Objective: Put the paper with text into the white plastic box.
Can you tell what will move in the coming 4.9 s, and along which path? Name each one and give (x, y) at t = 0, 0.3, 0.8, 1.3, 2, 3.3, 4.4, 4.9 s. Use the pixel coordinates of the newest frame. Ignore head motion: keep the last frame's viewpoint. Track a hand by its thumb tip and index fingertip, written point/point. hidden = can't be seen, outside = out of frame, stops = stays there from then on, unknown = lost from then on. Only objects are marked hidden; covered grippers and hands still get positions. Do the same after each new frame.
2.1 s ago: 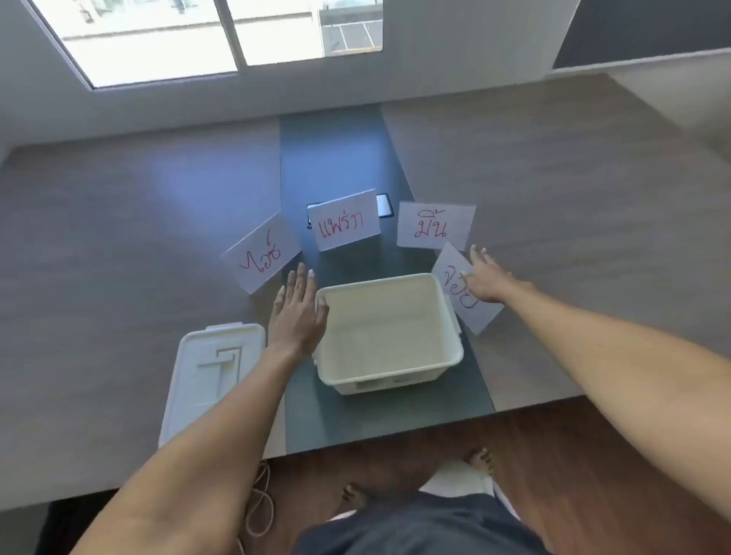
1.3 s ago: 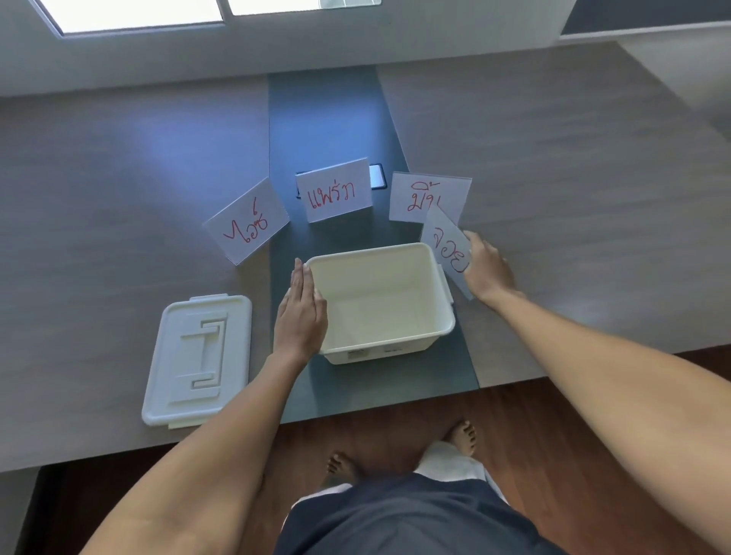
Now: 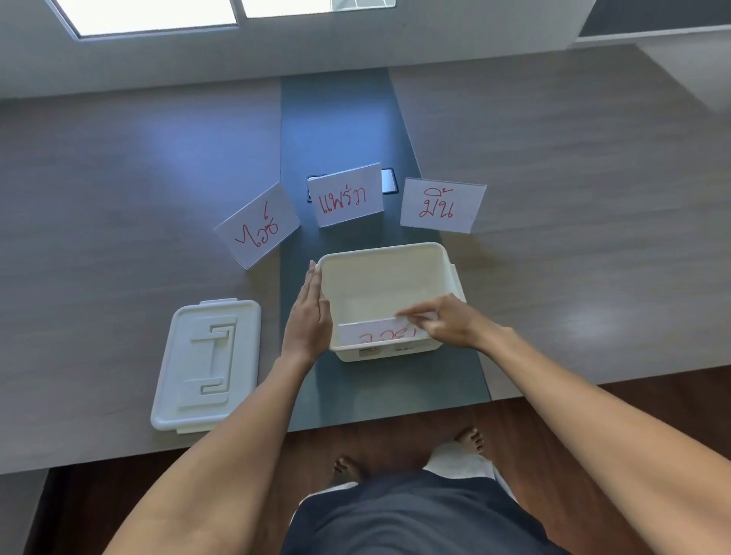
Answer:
white paper card with red text มิ้น: (442, 206) (442, 206) (442, 206) (442, 206) (425, 201) (385, 331) (390, 335) (390, 335)
right hand: (415, 319)/(398, 314) (420, 314)/(397, 323) (424, 219)/(420, 203) (449, 203)/(456, 174) (453, 196)/(446, 189) (414, 319)/(396, 320) (366, 196)/(359, 172) (368, 187)/(360, 167)

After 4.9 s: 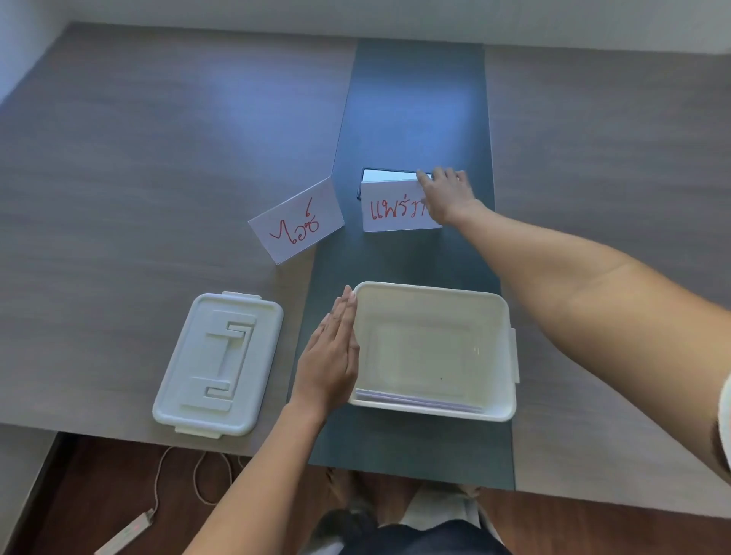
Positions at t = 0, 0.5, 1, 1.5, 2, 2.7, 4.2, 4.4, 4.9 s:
white paper card with red text แพร่วา: (402, 206) (414, 213) (436, 224) (439, 348) (413, 392) stops
white paper card with red text ไอซ์: (297, 220) (297, 220) (297, 220) (297, 220) (297, 220) (297, 220) (327, 220) (353, 214) (413, 234)
right hand: (429, 203)/(426, 176) (459, 196)/(441, 193) (487, 204)/(476, 199) (489, 332)/(466, 325) (463, 391)/(440, 384) (435, 278)/(435, 243) (366, 196)/(350, 200) (396, 190)/(380, 190) (470, 205)/(456, 201)

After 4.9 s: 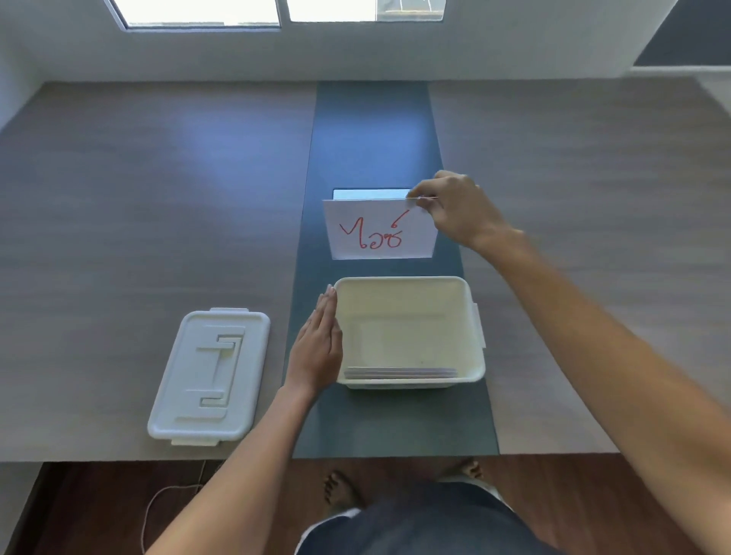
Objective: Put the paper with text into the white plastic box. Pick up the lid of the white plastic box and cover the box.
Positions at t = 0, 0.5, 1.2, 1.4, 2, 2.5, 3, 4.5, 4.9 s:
white paper card with red text ไอซ์: (380, 229) (405, 309) (399, 367) stops
white plastic lid with handle: (210, 374) (210, 374) (210, 374) (210, 374) (210, 374) (210, 374) (208, 375) (351, 262) (396, 300)
left hand: (336, 318)/(335, 287) (337, 319)/(335, 289) (335, 319)/(334, 290) (335, 319)/(335, 289) (261, 322)/(239, 295) (183, 402)/(152, 399) (198, 429)/(164, 436) (277, 273)/(274, 252) (321, 296)/(322, 279)
right hand: (422, 197)/(412, 196) (451, 283)/(438, 282) (464, 358)/(428, 360) (426, 317)/(410, 310) (326, 279)/(326, 251) (236, 315)/(238, 293) (236, 328)/(238, 305) (411, 240)/(423, 259) (458, 287)/(470, 302)

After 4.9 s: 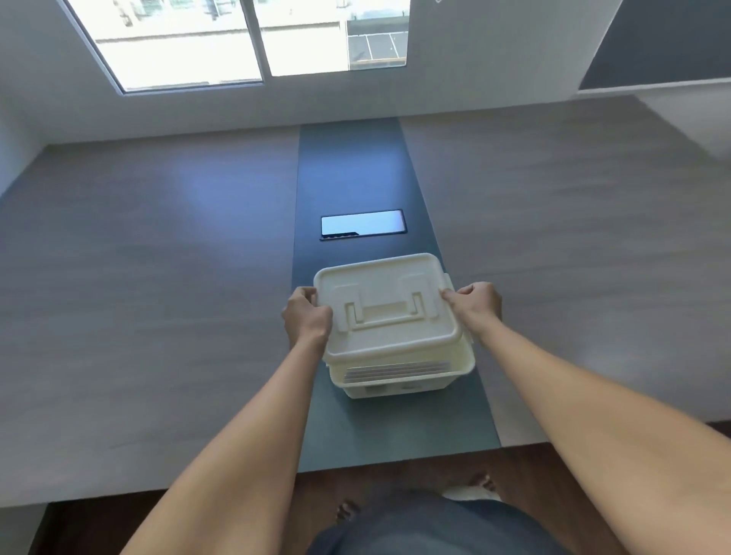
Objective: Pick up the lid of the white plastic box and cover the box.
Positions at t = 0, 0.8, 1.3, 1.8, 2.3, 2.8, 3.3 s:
white plastic lid with handle: (386, 307) (398, 333) (397, 332) (396, 333) (388, 334) (388, 321) (388, 321)
left hand: (317, 308)/(316, 294) (336, 328)/(326, 315) (333, 327)/(328, 337) (335, 326)/(324, 329) (329, 329)/(322, 331) (306, 348)/(300, 344) (338, 405)/(312, 380)
right hand: (441, 289)/(453, 301) (458, 318)/(469, 330) (447, 318)/(457, 327) (453, 316)/(464, 319) (442, 318)/(449, 322) (475, 340)/(476, 333) (458, 394)/(470, 366)

